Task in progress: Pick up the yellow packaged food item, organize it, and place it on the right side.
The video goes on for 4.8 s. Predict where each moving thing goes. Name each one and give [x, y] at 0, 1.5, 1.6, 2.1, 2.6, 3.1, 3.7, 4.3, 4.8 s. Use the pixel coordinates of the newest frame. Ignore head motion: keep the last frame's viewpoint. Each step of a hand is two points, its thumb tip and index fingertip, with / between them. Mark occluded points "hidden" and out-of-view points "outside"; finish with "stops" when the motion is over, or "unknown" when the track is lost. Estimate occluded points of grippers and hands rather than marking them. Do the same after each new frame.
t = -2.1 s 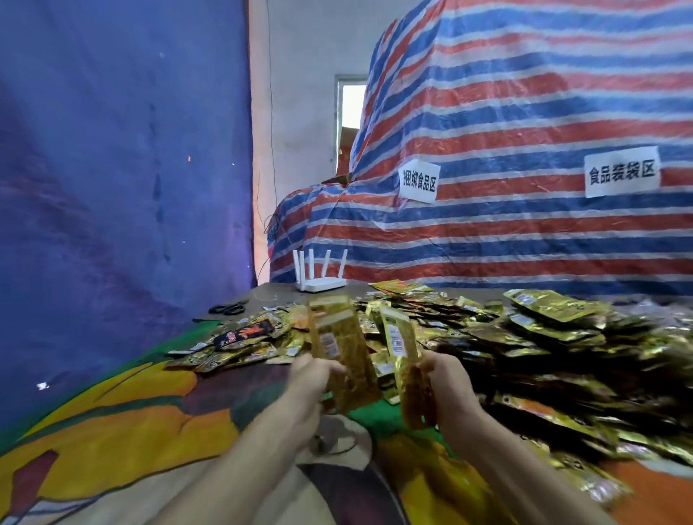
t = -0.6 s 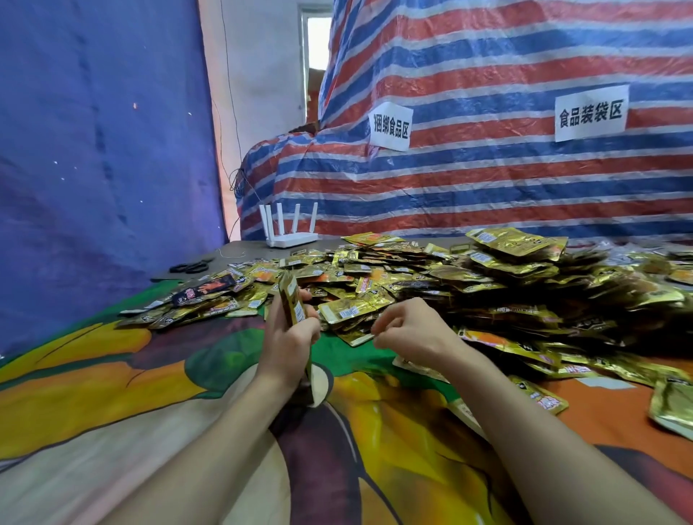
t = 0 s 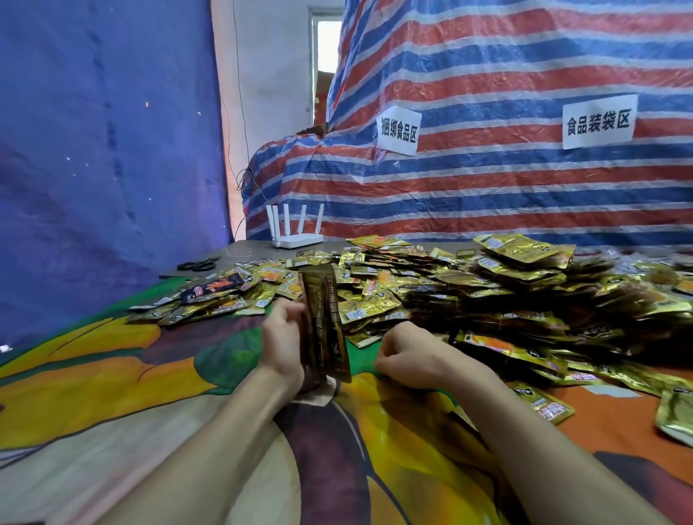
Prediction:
bunch of yellow snack packets: [323, 323] [319, 331] [321, 333] [321, 332] [318, 327] [283, 314] [321, 306] [318, 314] [430, 249]
left hand: [302, 304]/[325, 310] [330, 321]/[358, 317] [331, 322]/[359, 319] [338, 326]/[364, 316] [333, 324]/[361, 312] [291, 302]/[300, 302] [331, 299]/[337, 312] [328, 304]/[338, 312] [348, 307]/[354, 320]
right hand: [377, 362]/[380, 371] [363, 314]/[358, 320] [365, 312]/[360, 318] [360, 324]/[353, 330] [386, 291]/[371, 262] [312, 339]/[320, 299] [321, 324]/[342, 285] [330, 328]/[344, 303] [431, 247]/[441, 235]

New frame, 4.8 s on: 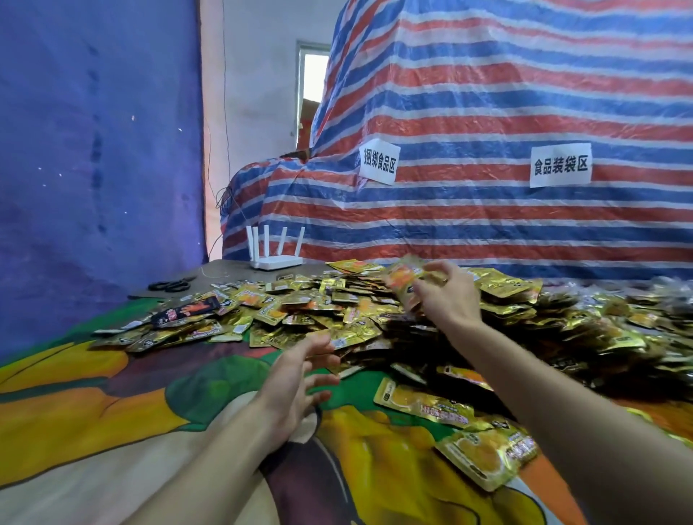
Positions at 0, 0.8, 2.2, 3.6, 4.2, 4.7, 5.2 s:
bunch of yellow snack packets: [412, 281] hidden [435, 295] stops
bunch of yellow snack packets: hidden hidden [295, 289] [301, 343] [337, 350] [332, 362] [363, 366]
left hand: [332, 338]/[337, 351] [317, 332]/[322, 334] [274, 272]/[282, 269] [285, 320]/[289, 310] [351, 354]/[340, 329] [349, 378]/[348, 348] [379, 407]/[381, 377]
right hand: [413, 279]/[422, 268] [391, 301]/[406, 280] [333, 284]/[324, 279] [363, 340]/[366, 319] [356, 316]/[339, 325] [357, 308]/[343, 320] [557, 369]/[553, 369]

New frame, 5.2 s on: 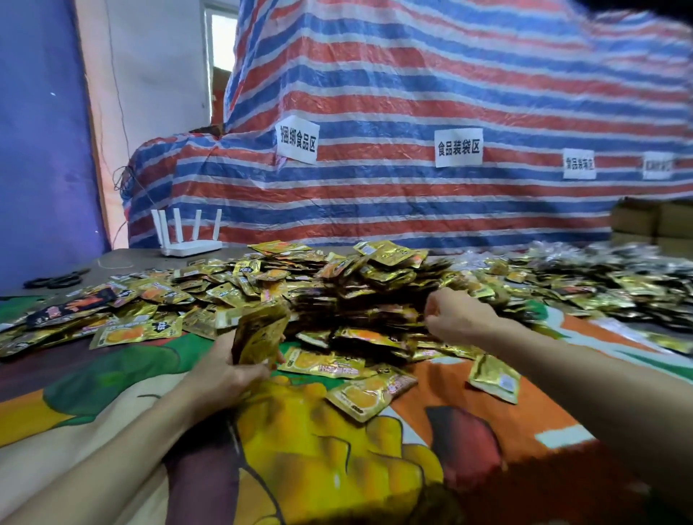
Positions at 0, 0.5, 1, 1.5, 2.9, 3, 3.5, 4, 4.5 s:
bunch of yellow snack packets: [260, 338] [258, 337] [259, 338] [257, 341] [220, 325] [217, 328] [210, 327] [207, 325] [206, 309]
left hand: [276, 371]/[279, 345] [279, 370]/[281, 346] [272, 372]/[282, 345] [268, 374]/[281, 345] [243, 337]/[249, 329] [238, 343]/[243, 333] [224, 335]/[244, 308] [223, 330]/[243, 312] [233, 318]/[242, 317]
right hand: [429, 320]/[427, 320] [518, 347]/[509, 347] [513, 341]/[501, 344] [501, 344]/[505, 340] [259, 304]/[259, 314] [258, 309]/[260, 318] [295, 300]/[294, 311] [268, 309]/[264, 279] [210, 345]/[227, 303]

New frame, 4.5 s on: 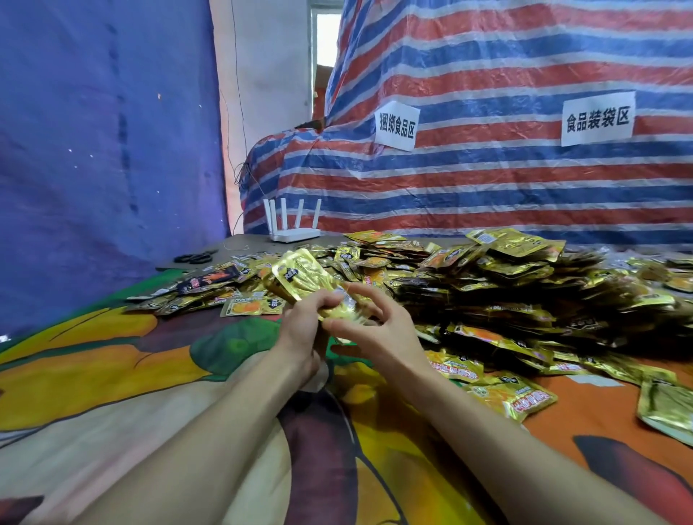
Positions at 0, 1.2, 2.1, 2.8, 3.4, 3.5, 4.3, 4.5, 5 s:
bunch of yellow snack packets: [317, 290] [339, 305] [367, 286] [379, 289] [379, 289] [379, 289] [379, 289] [379, 289] hidden
bunch of yellow snack packets: [249, 306] [249, 306] [249, 306] [249, 306] [246, 305] [241, 311] [244, 332] [248, 327] [342, 311]
left hand: [344, 301]/[352, 301] [359, 297]/[373, 303] [326, 290]/[331, 289] [202, 308]/[202, 277] [195, 303]/[208, 292] [195, 300]/[207, 292] [184, 330]/[183, 308] [179, 304]/[175, 293] [260, 295]/[259, 295]
right hand: [325, 325]/[340, 285] [346, 313]/[351, 301] [364, 308]/[370, 293] [252, 316]/[257, 288] [245, 313]/[262, 306] [240, 317]/[254, 308] [251, 344]/[246, 330] [268, 324]/[253, 312] [344, 306]/[334, 296]

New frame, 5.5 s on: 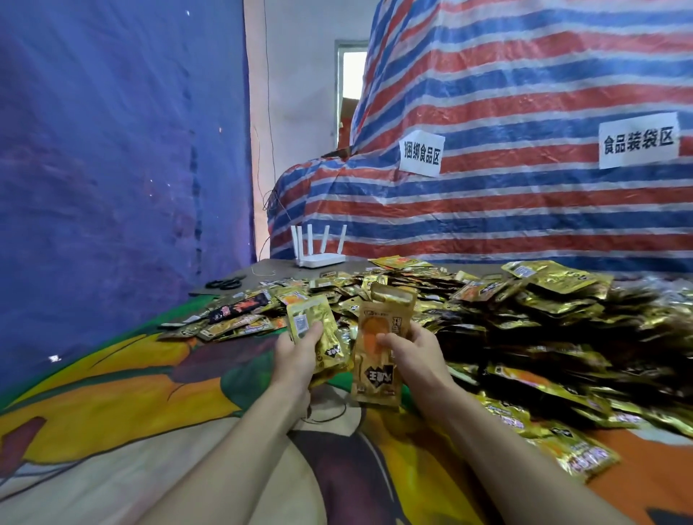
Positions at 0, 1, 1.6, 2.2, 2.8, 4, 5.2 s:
bunch of yellow snack packets: [379, 349] [367, 353] [349, 361] [352, 358] [362, 363] [356, 360] [356, 335]
left hand: [319, 318]/[317, 327] [377, 355]/[383, 338] [370, 374]/[363, 349] [370, 377]/[373, 346] [381, 380]/[394, 369] [373, 366]/[391, 351] [380, 331]/[382, 350]
right hand: [378, 335]/[375, 324] [369, 332]/[362, 307] [396, 350]/[375, 341] [446, 420]/[447, 407] [410, 341]/[410, 343] [411, 333]/[403, 301] [362, 356]/[377, 323]

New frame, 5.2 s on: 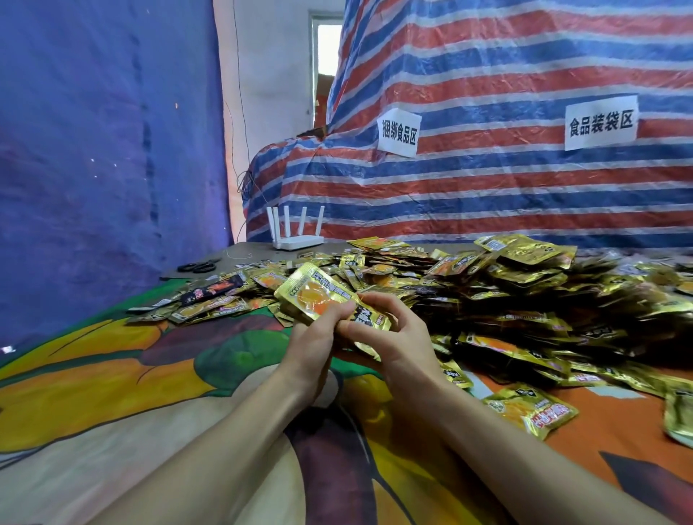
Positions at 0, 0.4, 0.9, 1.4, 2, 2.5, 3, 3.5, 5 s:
bunch of yellow snack packets: [330, 306] [332, 311] [348, 314] [395, 254] hidden hidden hidden hidden hidden
bunch of yellow snack packets: hidden hidden hidden hidden hidden hidden hidden [270, 275] [292, 322]
left hand: [355, 304]/[357, 322] [347, 307]/[366, 311] [347, 294]/[367, 313] [312, 295]/[339, 314] [306, 291]/[306, 296] [228, 314]/[205, 291] [216, 305]/[223, 290] [240, 280]/[247, 276] [288, 283]/[284, 296]
right hand: [336, 327]/[352, 296] [329, 340]/[354, 301] [342, 345]/[366, 305] [397, 263]/[412, 256] [354, 277]/[365, 270] [333, 294]/[343, 289] [334, 290]/[332, 286] [342, 259]/[340, 266] [319, 302]/[335, 287]

